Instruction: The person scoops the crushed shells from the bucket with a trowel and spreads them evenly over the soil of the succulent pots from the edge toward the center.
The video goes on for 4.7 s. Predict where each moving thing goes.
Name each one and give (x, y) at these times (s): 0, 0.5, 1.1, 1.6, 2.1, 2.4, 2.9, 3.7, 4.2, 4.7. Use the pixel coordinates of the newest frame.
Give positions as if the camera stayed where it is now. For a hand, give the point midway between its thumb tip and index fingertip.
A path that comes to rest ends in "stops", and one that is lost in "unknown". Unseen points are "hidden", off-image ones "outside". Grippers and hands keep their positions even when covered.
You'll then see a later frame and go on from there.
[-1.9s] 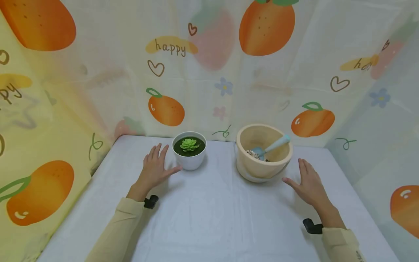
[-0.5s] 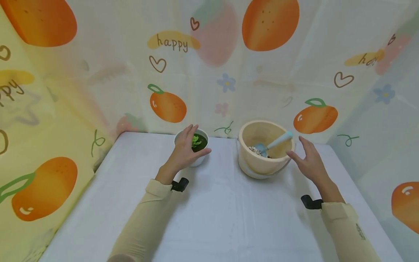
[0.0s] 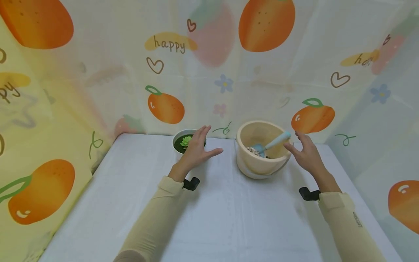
light blue trowel: (270, 144) (270, 144) (271, 143) (271, 144) (266, 142) (263, 141) (267, 141) (262, 138) stops
left hand: (212, 137) (224, 140) (238, 140) stops
right hand: (286, 137) (281, 133) (281, 132) (280, 133) (267, 131) (263, 132) (260, 133) (261, 127) (264, 125) (266, 127)

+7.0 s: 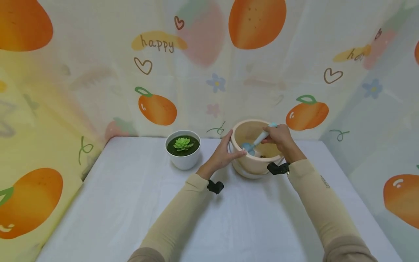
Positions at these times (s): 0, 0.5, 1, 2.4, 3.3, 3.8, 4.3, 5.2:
light blue trowel: (259, 140) (262, 137) (266, 134) (275, 134) (272, 132) (267, 129) (258, 128) (238, 127)
scoop of crushed shells: hidden (244, 145) (246, 142) (253, 138) (250, 135) (244, 133) (236, 132) (217, 132)
right hand: (260, 130) (267, 125) (277, 121) (289, 120) (288, 118) (282, 116) (274, 114) (253, 115)

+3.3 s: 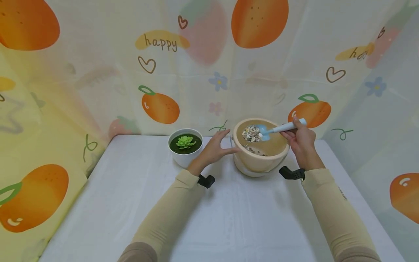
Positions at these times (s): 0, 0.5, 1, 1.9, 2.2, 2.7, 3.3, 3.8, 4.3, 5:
light blue trowel: (274, 130) (269, 128) (260, 126) (240, 126) (233, 126) (221, 128) (210, 128) (203, 129) (200, 131) (198, 131)
scoop of crushed shells: (252, 134) (246, 132) (238, 131) (219, 130) (212, 131) (202, 133) (191, 135) (185, 136) (183, 138) (181, 140)
left hand: (230, 139) (220, 136) unknown
right hand: (290, 117) (285, 115) (276, 113) (255, 114) (248, 115) (235, 115) (224, 115) (216, 115) (213, 117) (207, 118)

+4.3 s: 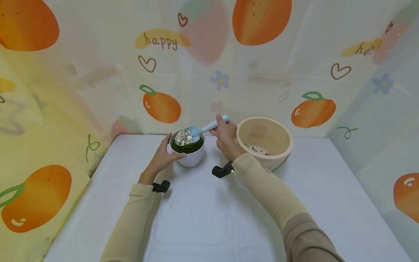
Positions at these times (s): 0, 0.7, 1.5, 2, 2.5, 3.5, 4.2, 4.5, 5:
right hand: (214, 116) (208, 117) (202, 119) stops

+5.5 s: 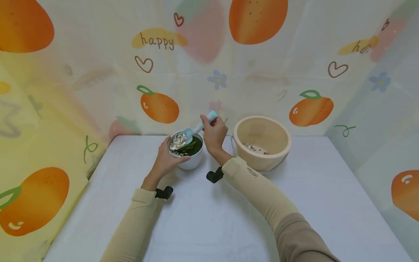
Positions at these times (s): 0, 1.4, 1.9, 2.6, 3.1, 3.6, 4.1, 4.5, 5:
right hand: (200, 118) (197, 120) (200, 119) (200, 120) (201, 121) (195, 121) stops

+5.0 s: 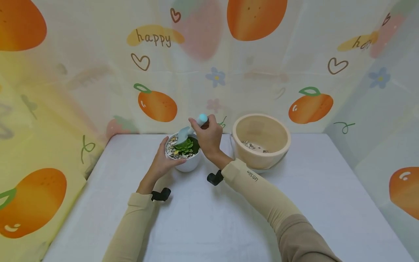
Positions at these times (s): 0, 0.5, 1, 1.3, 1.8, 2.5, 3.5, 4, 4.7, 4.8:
light blue trowel: (190, 130) (189, 129) (189, 128) (194, 125) (203, 123) (214, 125) (237, 118) (253, 116) (274, 110) (273, 113)
left hand: (173, 147) (175, 146) (174, 146) (174, 145) (174, 145) (175, 145) (178, 138) (195, 135) (206, 131) (210, 131)
right hand: (192, 122) (192, 122) (191, 121) (197, 112) (208, 110) (222, 112) (250, 103) (266, 100) (285, 94) (284, 95)

